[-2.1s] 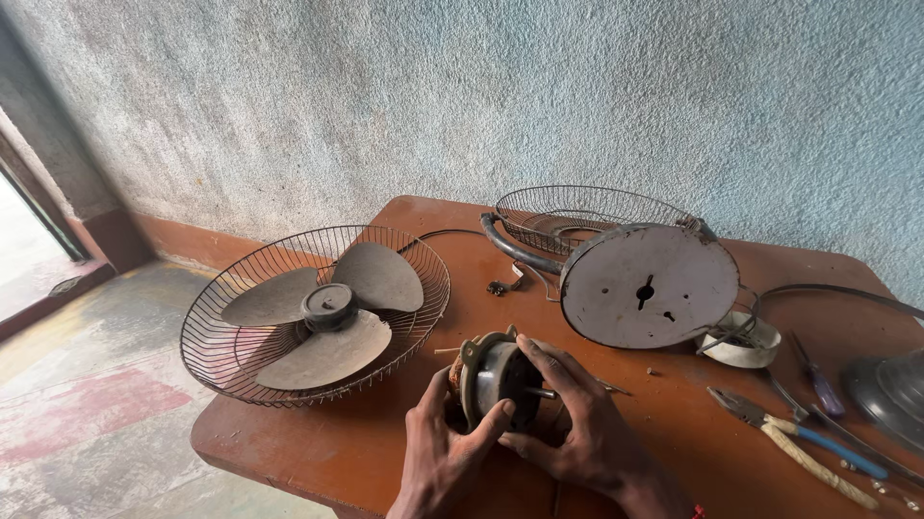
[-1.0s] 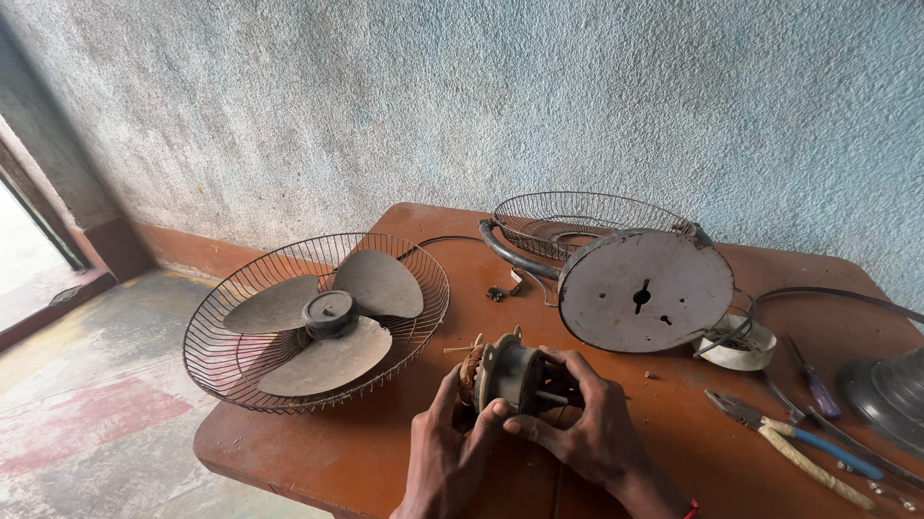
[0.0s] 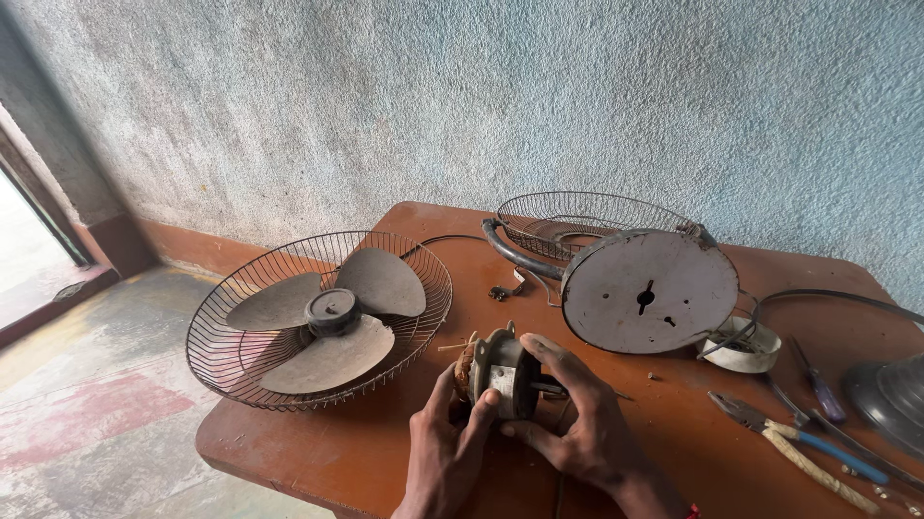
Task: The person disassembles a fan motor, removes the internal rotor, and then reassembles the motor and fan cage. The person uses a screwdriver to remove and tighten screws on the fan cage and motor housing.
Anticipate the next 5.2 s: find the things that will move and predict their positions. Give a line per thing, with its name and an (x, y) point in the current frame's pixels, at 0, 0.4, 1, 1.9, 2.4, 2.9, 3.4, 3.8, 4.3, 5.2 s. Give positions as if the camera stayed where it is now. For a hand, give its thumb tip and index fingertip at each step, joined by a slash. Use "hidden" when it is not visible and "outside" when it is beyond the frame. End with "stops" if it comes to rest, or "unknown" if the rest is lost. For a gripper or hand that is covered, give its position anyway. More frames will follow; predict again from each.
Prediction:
fan motor with copper windings: (498, 378) (504, 374) (509, 379) (513, 378) (519, 378) (517, 377) (479, 358) (476, 361) (470, 360) (516, 367)
left hand: (493, 390)/(471, 353) (498, 394)/(476, 350) (512, 409)/(482, 356) (509, 443)/(470, 347) (514, 425)/(489, 346) (509, 429)/(486, 354) (447, 385)/(463, 374) (423, 371)/(465, 378) (414, 360)/(462, 378) (507, 395)/(496, 360)
right hand: (506, 431)/(528, 337) (515, 402)/(535, 338) (532, 378)/(543, 364) (516, 409)/(532, 343) (523, 398)/(533, 349) (526, 388)/(534, 355) (534, 383)/(528, 348) (492, 417)/(510, 343) (501, 403)/(538, 320) (524, 390)/(547, 340)

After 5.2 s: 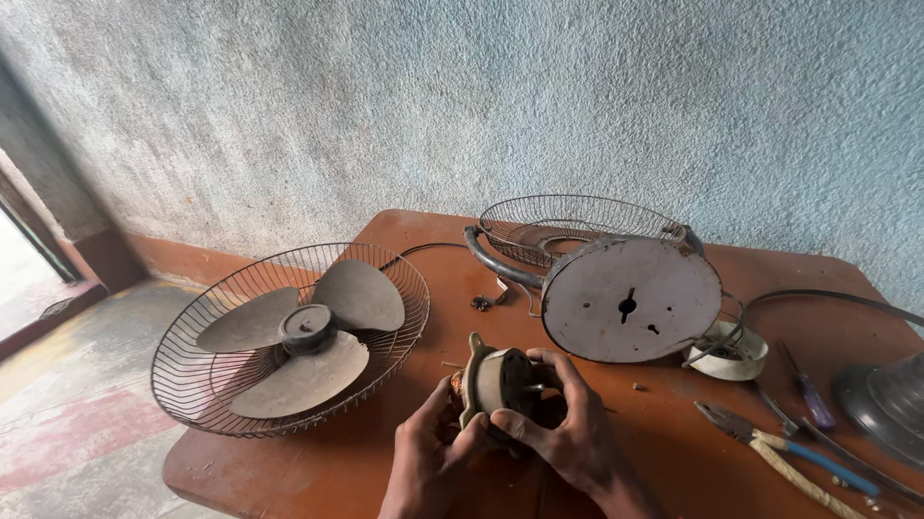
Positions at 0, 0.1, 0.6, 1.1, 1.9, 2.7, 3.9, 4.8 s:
fan motor with copper windings: (492, 386) (498, 387) (509, 388) (504, 384) (521, 365) (496, 353) (483, 349) (500, 364)
left hand: (483, 415)/(473, 379) (490, 421)/(474, 375) (531, 441)/(456, 362) (530, 426)/(461, 360) (547, 401)/(490, 330) (512, 377)/(481, 326) (500, 373)/(459, 327) (514, 393)/(468, 329)
right hand: (498, 412)/(525, 356) (505, 415)/(538, 341) (526, 401)/(531, 355) (517, 404)/(530, 355) (544, 373)/(553, 345) (562, 362)/(540, 354) (586, 419)/(580, 398) (590, 317)/(584, 316)

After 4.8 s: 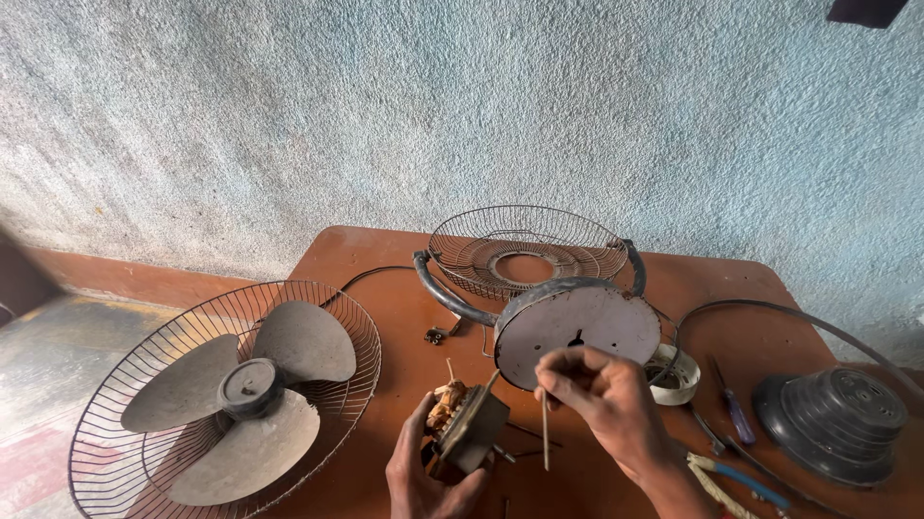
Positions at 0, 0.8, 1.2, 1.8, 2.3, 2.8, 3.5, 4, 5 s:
fan motor with copper windings: (465, 425) (473, 431) (472, 433) (454, 434) (444, 430) (444, 409) (449, 421) (464, 429) (483, 439)
long thin motor bolt: (546, 430) (466, 412) (459, 416) (469, 438) (468, 451) (465, 450) (463, 466) (476, 477) (499, 498)
long thin motor bolt: (525, 431) (525, 431) (525, 431) (525, 431) (525, 431) (525, 431) (502, 388) (499, 380) (492, 393)
left hand: (480, 454)/(432, 391) (492, 458)/(444, 391) (489, 463)/(441, 391) (477, 451)/(422, 387) (469, 438)/(414, 385) (454, 442)/(405, 384) (479, 445)/(421, 388) (491, 456)/(442, 390) (491, 468)/(463, 400)
right hand: (549, 382)/(543, 376) (435, 369)/(434, 359) (426, 377)/(422, 371) (425, 402)/(422, 390) (415, 397)/(427, 415) (501, 397)/(497, 385) (511, 388)/(512, 374) (490, 341)/(490, 325) (476, 363)/(473, 351)

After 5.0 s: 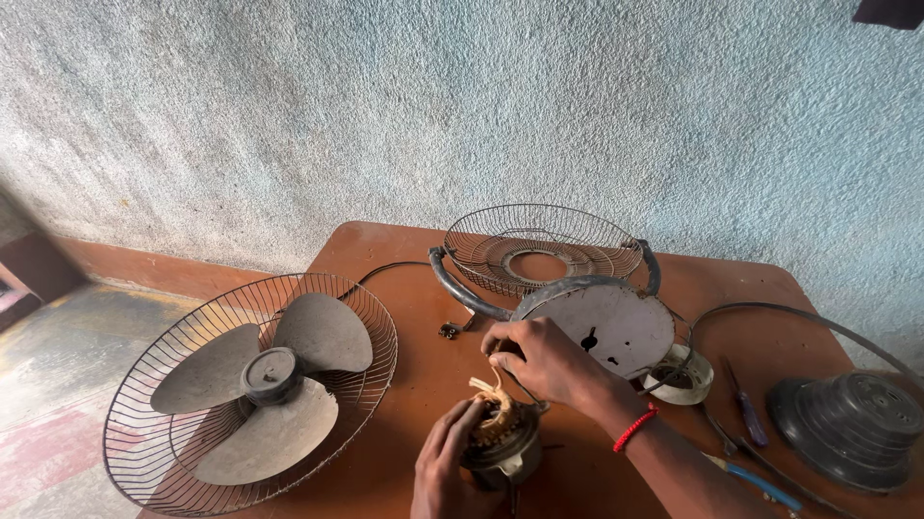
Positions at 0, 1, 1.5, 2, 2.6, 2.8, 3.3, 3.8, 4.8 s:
fan motor with copper windings: (498, 435) (476, 423) (469, 422) (501, 438) (495, 430) (479, 424) (460, 420) (449, 431) (453, 432)
long thin motor bolt: (514, 495) (493, 475) (487, 467) (513, 487) (511, 476) (500, 474) (445, 450) (404, 440) (407, 447)
long thin motor bolt: (520, 386) (524, 406) (529, 410) (541, 412) (554, 413) (558, 413) (547, 433) (523, 445) (522, 484)
long thin motor bolt: (553, 445) (553, 445) (534, 458) (572, 419) (562, 404) (589, 408) (568, 406) (550, 416) (522, 499)
left hand: (506, 464)/(479, 397) (499, 448)/(445, 390) (496, 442)/(439, 392) (511, 468)/(477, 405) (505, 456)/(472, 398) (505, 448)/(448, 396) (466, 427)/(439, 404) (422, 426)/(438, 411) (419, 431)/(447, 418)
right hand: (492, 360)/(489, 348) (546, 401)/(510, 362) (547, 451)/(544, 445) (593, 426)/(588, 420) (600, 427)/(584, 414) (600, 417)/(591, 417) (557, 408)/(547, 418) (526, 411)/(534, 372) (519, 444)/(497, 447)

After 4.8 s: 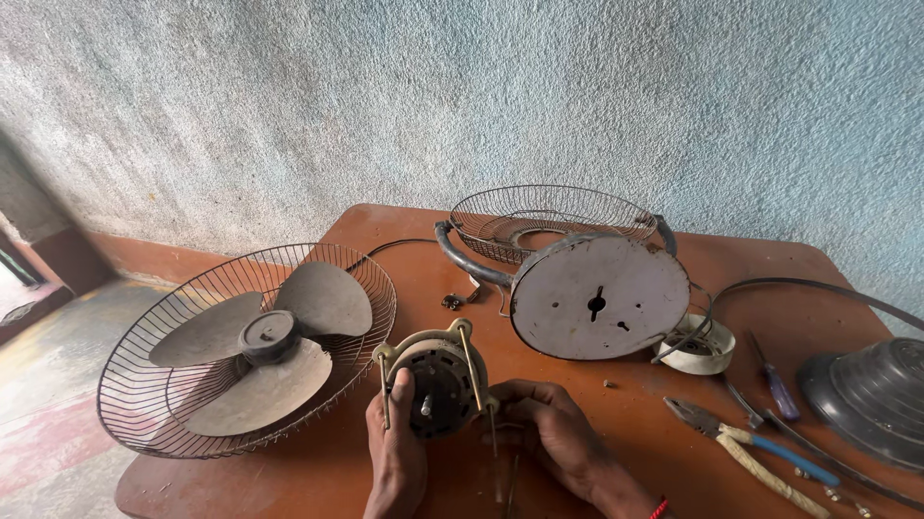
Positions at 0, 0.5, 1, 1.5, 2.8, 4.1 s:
fan motor with copper windings: (436, 382) (435, 375) (429, 376) (512, 405) (537, 364) (533, 377)
long thin motor bolt: (385, 394) (404, 395) (447, 412) (517, 488) (527, 437) (539, 450)
long thin motor bolt: (472, 369) (477, 352) (481, 350) hidden hidden hidden
long thin motor bolt: (513, 486) (513, 486) (513, 486) (513, 486) (513, 486) (463, 351)
left hand: (398, 374)/(432, 371) (417, 368)/(424, 358) (462, 393)/(395, 354) (527, 454)/(482, 382) (488, 452)/(479, 449) (457, 340)/(448, 339)
right hand: (507, 400)/(483, 402) (528, 411)/(512, 393) (538, 373)/(535, 370) (528, 461)/(520, 341) (545, 415)/(556, 324) (539, 421)/(543, 338)

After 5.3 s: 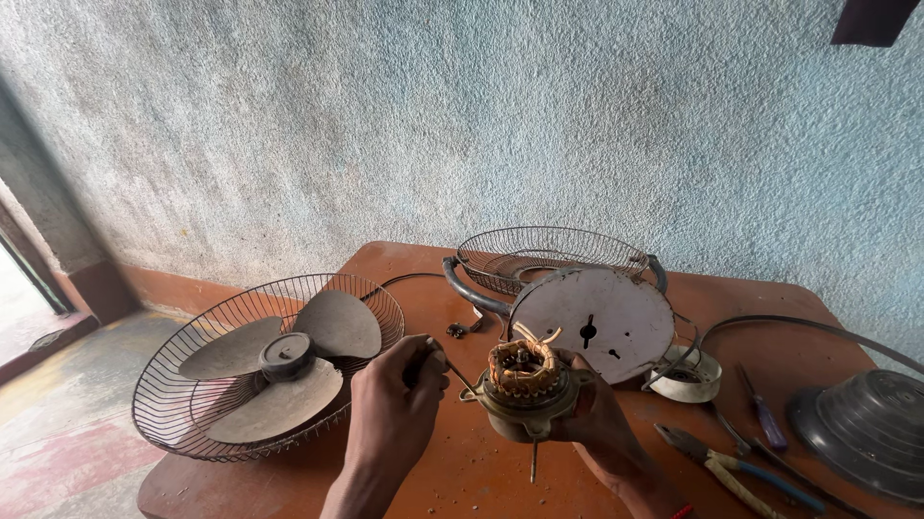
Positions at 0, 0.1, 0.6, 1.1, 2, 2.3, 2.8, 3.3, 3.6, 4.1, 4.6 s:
fan motor with copper windings: (527, 389) (527, 389) (525, 389) (524, 390) (501, 413) (503, 407) (513, 392) (501, 399) (494, 407) (495, 407) (503, 403)
long thin motor bolt: (534, 460) (534, 460) (533, 460) (533, 458) (497, 482) (498, 472) (501, 456) (496, 461) (493, 463) (488, 468) (497, 461)
long thin motor bolt: (458, 372) (459, 373) (460, 379) (463, 397) (454, 438) (441, 411) (452, 393) (439, 392) (429, 401) stops
left hand: (437, 356)/(440, 360) (437, 358)/(440, 359) (444, 360)/(448, 357) (460, 386)/(460, 395) (436, 400)/(450, 407) (453, 432)/(453, 395) (467, 440)/(475, 444) (491, 449)/(477, 397) (484, 451)/(473, 396) (485, 457)/(469, 401) (474, 440)/(468, 396)
right hand: (534, 425)/(540, 356) (536, 423)/(540, 355) (537, 422)/(538, 354) (533, 422)/(536, 354) (502, 453)/(512, 365) (504, 443)/(516, 370) (514, 427)/(533, 362) (501, 441)/(522, 368) (496, 446)/(519, 373) (500, 446)/(518, 373) (501, 439)/(523, 371)

